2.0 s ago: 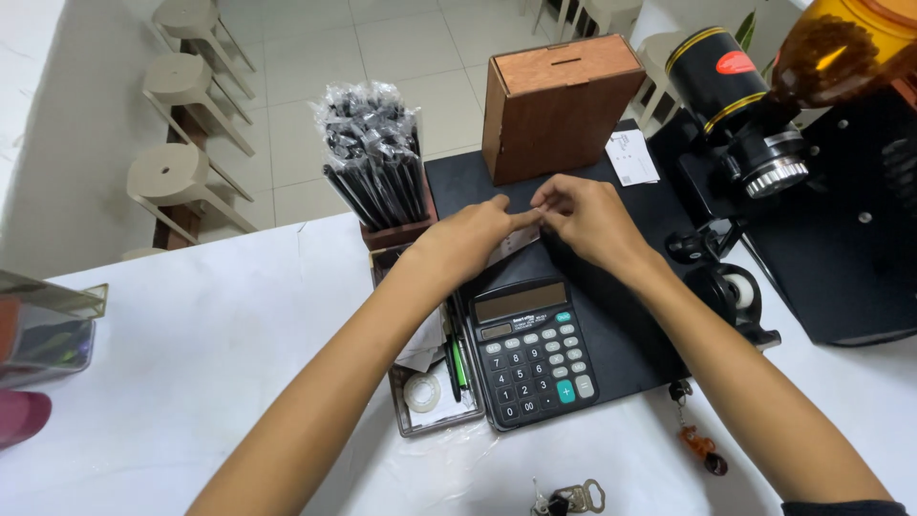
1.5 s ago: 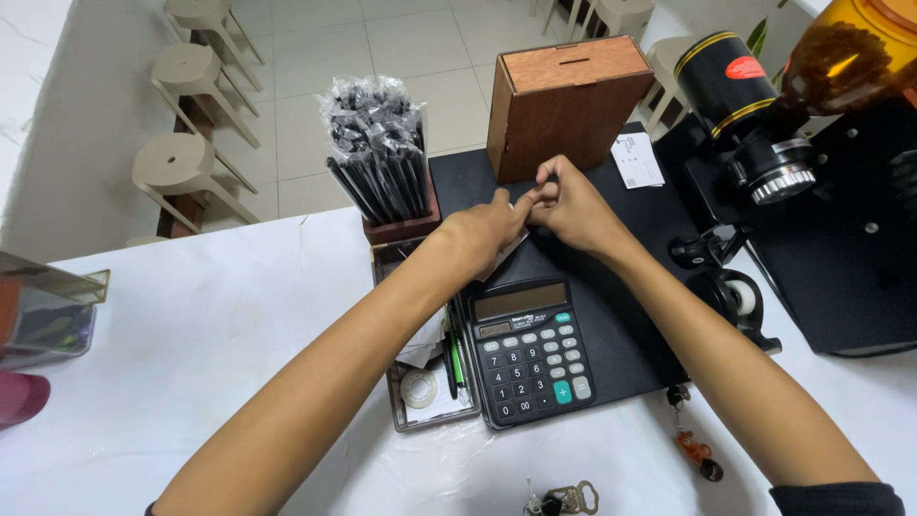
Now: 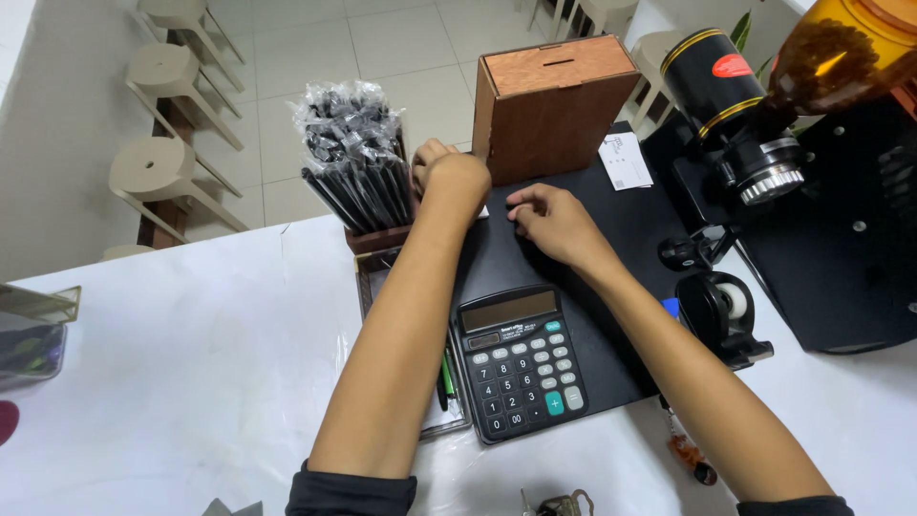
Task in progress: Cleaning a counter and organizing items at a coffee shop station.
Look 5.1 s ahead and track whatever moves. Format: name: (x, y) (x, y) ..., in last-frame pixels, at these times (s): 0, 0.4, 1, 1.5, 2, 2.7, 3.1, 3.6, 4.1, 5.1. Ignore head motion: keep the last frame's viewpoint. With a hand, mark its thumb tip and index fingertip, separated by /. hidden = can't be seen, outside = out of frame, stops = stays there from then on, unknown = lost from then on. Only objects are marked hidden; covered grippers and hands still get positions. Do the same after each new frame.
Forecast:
stack of white business cards: (481, 211) (484, 209) (458, 177) (462, 192) (457, 193) stops
left hand: (474, 193)/(461, 164) (447, 223)/(451, 186) (463, 218)/(438, 162) (446, 225)/(438, 202) (443, 223)/(433, 206) (437, 221)/(426, 199) (436, 220)/(429, 204) (437, 222)/(430, 206) (438, 227)/(429, 204) (450, 227)/(410, 174)
right hand: (520, 209)/(512, 202) (511, 197)/(500, 186) (501, 194)/(490, 184) (501, 196)/(492, 185) (494, 197)/(485, 186) (491, 197)/(481, 189) (484, 201)/(475, 188) (482, 202)/(475, 187) (482, 195)/(473, 176) (484, 225)/(475, 174)

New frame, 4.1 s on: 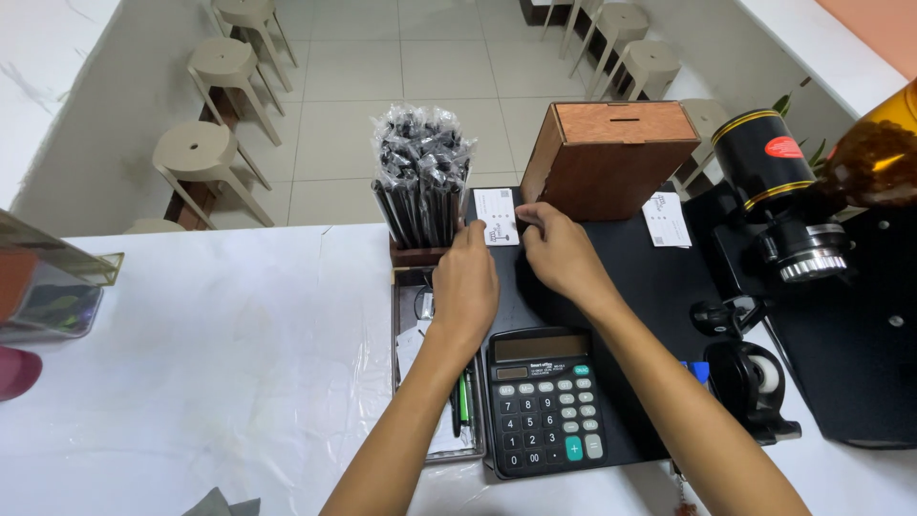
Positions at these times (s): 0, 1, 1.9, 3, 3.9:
stack of white business cards: (496, 216) (497, 222) (496, 220) (480, 203) (480, 203)
stack of white business cards: (666, 219) (666, 219) (666, 219) (648, 209) (651, 203)
left hand: (485, 251)/(480, 228) (493, 252)/(464, 197) (490, 249)/(464, 199) (649, 237)/(624, 216) (645, 232)/(628, 231)
right hand: (530, 228)/(523, 209) (526, 256)/(523, 208) (532, 255)/(521, 210) (675, 209)/(669, 202) (677, 198)/(674, 172)

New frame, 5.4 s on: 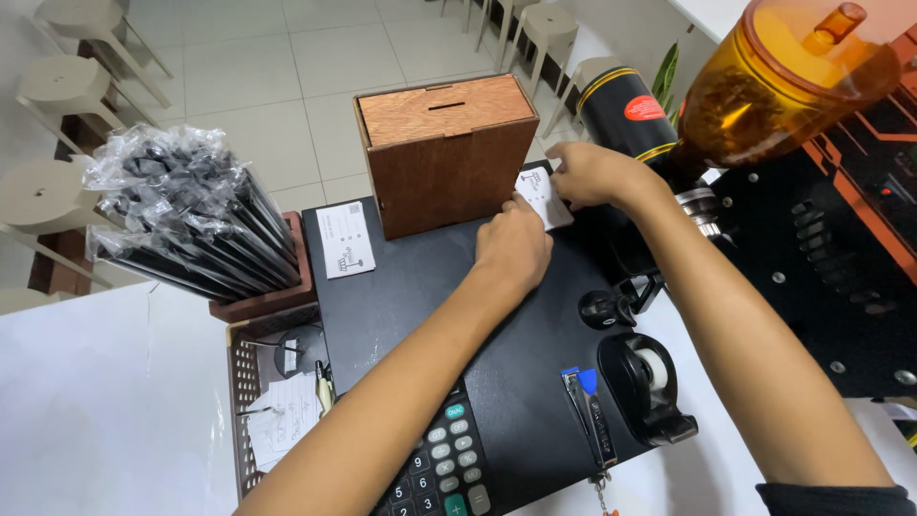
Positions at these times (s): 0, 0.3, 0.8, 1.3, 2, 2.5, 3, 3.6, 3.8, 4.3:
left hand: (540, 236)/(513, 201) (541, 237)/(514, 205) (533, 238)/(527, 225) (532, 223)/(532, 218) (532, 222)/(535, 214) (535, 222)/(533, 214) (536, 223)/(534, 214) (431, 220)/(430, 220) (414, 175)/(388, 112) (410, 177)/(388, 97)
right hand: (556, 184)/(548, 155) (558, 176)/(557, 181) (566, 174)/(569, 188) (559, 168)/(561, 183) (572, 154)/(566, 171) (563, 174)/(561, 186) (563, 172)/(559, 186) (583, 112)/(557, 87) (551, 101)/(540, 93) (530, 109)/(520, 90)

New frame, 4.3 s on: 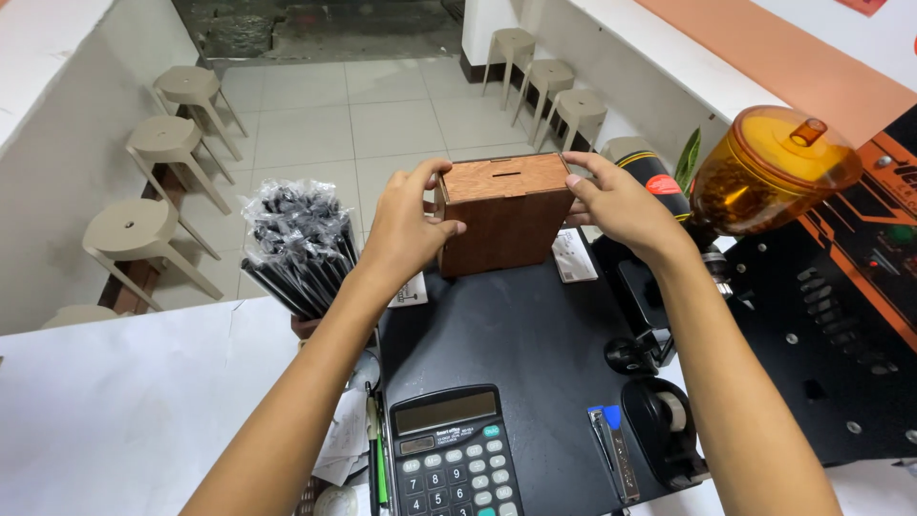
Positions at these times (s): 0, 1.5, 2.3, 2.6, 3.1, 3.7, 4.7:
left hand: (462, 229)/(450, 164) (375, 472)/(361, 406) outside outside (636, 505)/(609, 380) (661, 514)/(634, 389) outside
right hand: (569, 178)/(559, 161) (644, 417)/(641, 379) outside/(664, 515) (670, 492)/(726, 462) (677, 489)/(697, 476) (690, 499)/(716, 468) outside

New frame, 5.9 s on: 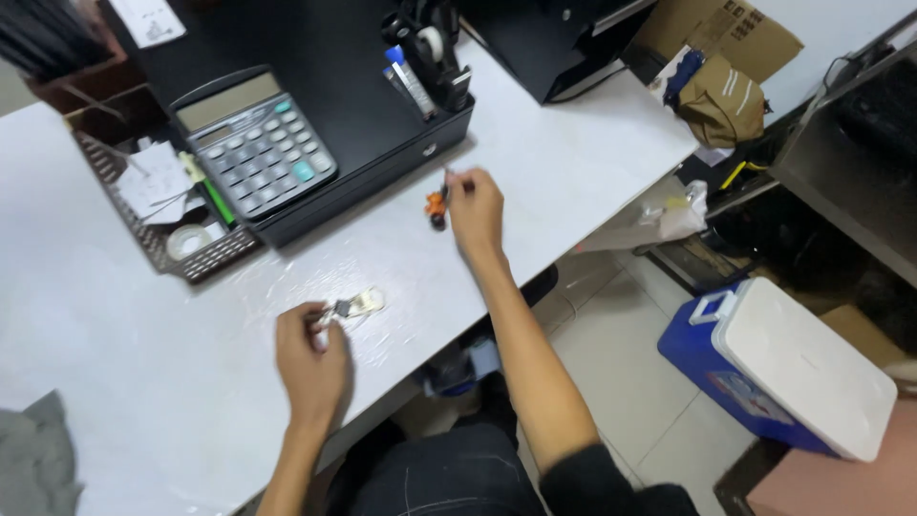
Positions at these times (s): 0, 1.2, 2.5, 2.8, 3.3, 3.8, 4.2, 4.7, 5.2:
key with orange charm: (437, 205) (575, 300) (533, 261) hidden hidden hidden hidden hidden hidden
keys with metal bottle opener: (351, 307) (318, 306) (318, 306) (318, 306) (321, 285) (558, 261) (559, 250) (547, 243) hidden
left hand: (333, 322)/(323, 306) (593, 289)/(587, 284) (542, 254)/(541, 241) (469, 278)/(474, 261) (326, 302)/(309, 291) (561, 267)/(548, 269) (558, 268)/(541, 256) (542, 291)/(538, 278) (521, 296)/(528, 279)
right hand: (451, 177)/(455, 185) (591, 281)/(583, 284) (535, 270)/(528, 261) (540, 279)/(534, 258) (537, 298)/(523, 286) (566, 257)/(558, 253) (560, 242)/(553, 239) (567, 230)/(560, 218) (591, 268)/(580, 253)

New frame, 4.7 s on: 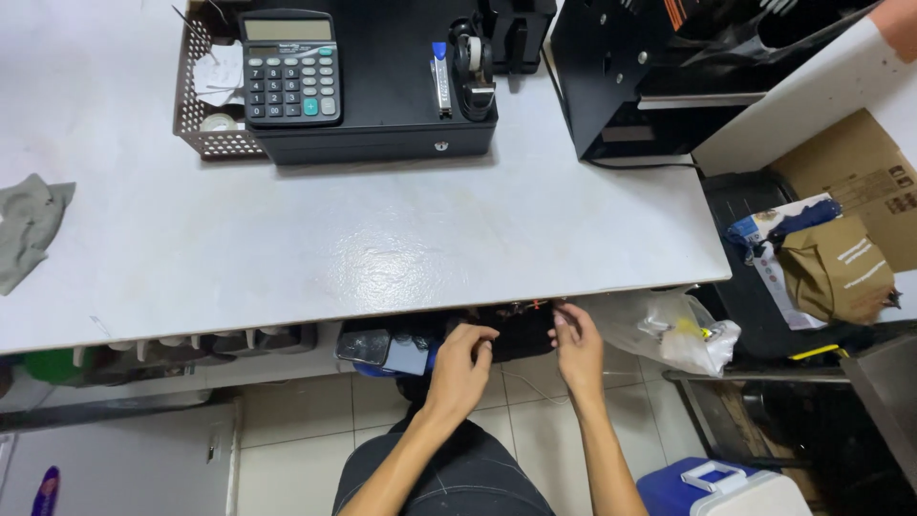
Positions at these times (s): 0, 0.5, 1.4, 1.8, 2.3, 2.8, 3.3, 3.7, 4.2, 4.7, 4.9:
grey cleaning cloth: (29, 226) (29, 226) (226, 238) (335, 216) (419, 212) (515, 109) (519, 248) (452, 260) (474, 240) (631, 235) (611, 215)
black coffee grounds container: (521, 32) (521, 32) (521, 32) (521, 32) (521, 32) (521, 32) (521, 32) (520, 54) (568, 183) (609, 261) (609, 240)
left hand: (488, 347)/(492, 335) (450, 328)/(464, 317) (273, 224)/(254, 198) (344, 227)/(354, 208) (422, 234)/(403, 199) (533, 134)/(516, 105) (516, 274)/(509, 235) (448, 284)/(444, 258) (459, 245)/(469, 225) (584, 222)/(610, 209) (565, 222)/(589, 205)
right hand: (557, 319)/(558, 306) (536, 348)/(534, 329) (436, 351)/(437, 332) (451, 361)/(451, 341) (569, 386)/(568, 371) (656, 351)/(650, 344) (564, 195)/(558, 179) (505, 75)/(514, 84) (551, 234)/(559, 232) (584, 300)/(593, 284) (588, 288)/(599, 277)

